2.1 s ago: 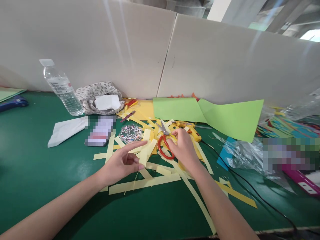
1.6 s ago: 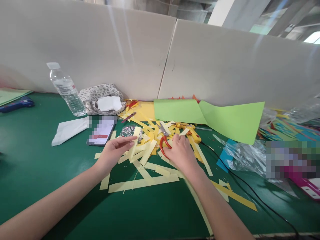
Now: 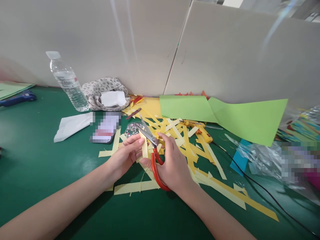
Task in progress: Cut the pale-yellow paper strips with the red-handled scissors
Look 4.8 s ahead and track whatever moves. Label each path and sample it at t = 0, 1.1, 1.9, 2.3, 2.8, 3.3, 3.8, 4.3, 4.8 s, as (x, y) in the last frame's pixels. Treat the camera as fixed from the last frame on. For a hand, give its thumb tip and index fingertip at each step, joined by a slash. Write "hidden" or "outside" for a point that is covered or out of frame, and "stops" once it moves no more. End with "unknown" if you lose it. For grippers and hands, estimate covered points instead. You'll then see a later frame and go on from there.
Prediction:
red-handled scissors: (155, 149) (158, 149) (166, 145) (192, 134) (200, 133) (190, 134) (180, 138) (183, 137) (156, 150)
pale-yellow paper strip: (145, 147) (146, 151) (144, 142) (154, 139) (165, 146) (162, 155) (158, 146) (155, 141) (126, 123)
left hand: (145, 139)/(146, 135) (146, 142)/(147, 139) (139, 134)/(135, 134) (146, 141)/(143, 137) (159, 160)/(155, 155) (159, 163)/(158, 164) (156, 153)/(156, 156) (154, 154)/(152, 152) (139, 135)/(137, 133)
right hand: (145, 157)/(158, 134) (147, 155)/(157, 137) (152, 156)/(158, 139) (172, 136)/(179, 127) (178, 133)/(188, 122) (170, 137)/(179, 125) (163, 144)/(171, 129) (164, 142)/(173, 128) (144, 160)/(155, 133)

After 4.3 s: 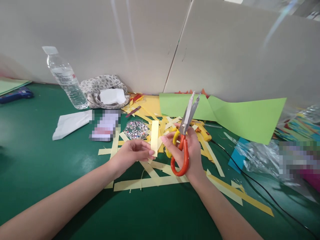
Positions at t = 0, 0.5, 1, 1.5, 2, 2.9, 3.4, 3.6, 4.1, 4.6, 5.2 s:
red-handled scissors: (183, 135) (156, 148) (156, 148) (156, 148) stops
pale-yellow paper strip: (154, 139) (125, 121) (127, 124) (127, 122) (130, 121) (132, 121) (129, 123) (130, 125) (131, 125) (133, 126) (135, 128)
left hand: (154, 152)/(152, 150) (139, 133)/(137, 132) (141, 135)/(138, 135) (141, 134)/(139, 134) (141, 134)/(140, 134) (141, 133)/(139, 133) (137, 130)/(136, 132) (139, 131)/(136, 133) (139, 131)/(137, 133) (142, 135)/(141, 137) (143, 136)/(142, 137)
right hand: (163, 140)/(173, 126) (143, 158)/(155, 131) (142, 158)/(155, 132) (145, 157)/(155, 136) (146, 156)/(156, 141) (146, 156)/(156, 142) (146, 156)/(156, 142) (146, 156)/(155, 141) (146, 155)/(155, 142) (147, 157)/(155, 140) (146, 157)/(156, 142)

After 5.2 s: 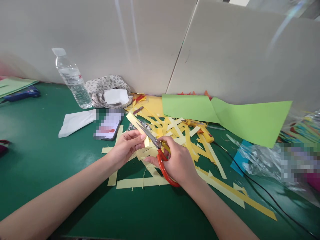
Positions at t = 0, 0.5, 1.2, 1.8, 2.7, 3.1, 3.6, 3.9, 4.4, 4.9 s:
pale-yellow paper strip: (138, 127) (140, 129) (143, 135) (144, 136) (145, 138) (146, 137) (145, 138) (144, 141) (145, 141) (146, 142)
left hand: (146, 136)/(145, 137) (141, 130)/(141, 128) (142, 131)/(141, 132) (143, 133)/(143, 133) (144, 134)/(144, 136) (144, 134)/(144, 134) (139, 128)/(137, 128) (141, 131)/(139, 131) (141, 131)/(139, 132) (142, 135)/(141, 134)

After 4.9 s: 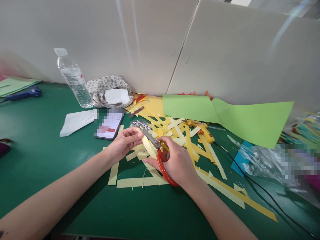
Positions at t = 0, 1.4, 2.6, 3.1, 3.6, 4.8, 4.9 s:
red-handled scissors: (159, 149) (169, 143) (189, 133) (186, 130) (173, 140) (180, 134) (179, 133)
pale-yellow paper strip: (146, 142) (148, 143) (145, 154) (145, 167) stops
left hand: (142, 134)/(141, 134) (144, 133)/(141, 133) (151, 145)/(153, 143) (151, 144)/(151, 144) (151, 145)/(151, 145) (152, 139)/(148, 141) (151, 139)/(147, 138)
right hand: (146, 160)/(157, 141) (154, 149)/(163, 138) (178, 132)/(183, 128) (183, 133)/(188, 124) (176, 143)/(172, 131) (166, 140)/(173, 129) (166, 140)/(173, 129)

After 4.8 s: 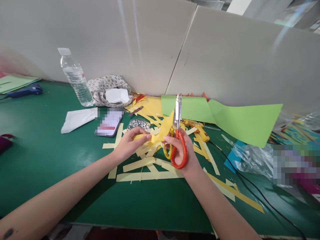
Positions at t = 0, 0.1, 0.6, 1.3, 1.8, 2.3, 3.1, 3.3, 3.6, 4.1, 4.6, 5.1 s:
red-handled scissors: (177, 131) (176, 131) (173, 133) (166, 137) (161, 139) (165, 135) (160, 139) (160, 139) (160, 139) (160, 139) (162, 139) (163, 137)
golden-yellow paper strip: (161, 135) (159, 136) (159, 137) (154, 136) (151, 133) (147, 133) (147, 136) stops
left hand: (151, 136)/(147, 138) (150, 136)/(146, 135) (153, 141)/(149, 136) (146, 135)/(143, 125) (150, 135)/(150, 129) (148, 135)/(141, 129) (143, 126)/(143, 128) stops
right hand: (164, 137)/(170, 127) (164, 136)/(170, 127) (163, 139)/(169, 128) (157, 145)/(161, 131) (152, 149)/(158, 133) (154, 143)/(162, 130) (153, 150)/(158, 133) (153, 149)/(158, 133) (153, 150)/(158, 134) (153, 150)/(158, 133) (153, 149)/(160, 133) (154, 146)/(161, 132)

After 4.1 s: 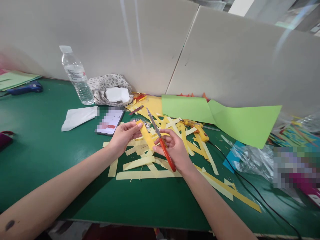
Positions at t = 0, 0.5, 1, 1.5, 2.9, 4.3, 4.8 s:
red-handled scissors: (161, 138) (162, 138) (163, 136) (167, 134) (159, 141) stops
golden-yellow paper strip: (147, 135) (147, 135) (147, 134) (152, 129) (134, 118) (136, 117) (134, 115)
left hand: (143, 124)/(143, 126) (142, 124)/(143, 126) (142, 124)/(142, 124) (154, 146)/(152, 136) (146, 129)/(144, 126) (146, 131)/(145, 127) (139, 122)/(138, 123)
right hand: (153, 149)/(158, 132) (153, 148)/(160, 132) (154, 145)/(162, 131) (157, 142)/(166, 128) (151, 147)/(158, 128) (150, 149)/(155, 135) (149, 150)/(155, 135)

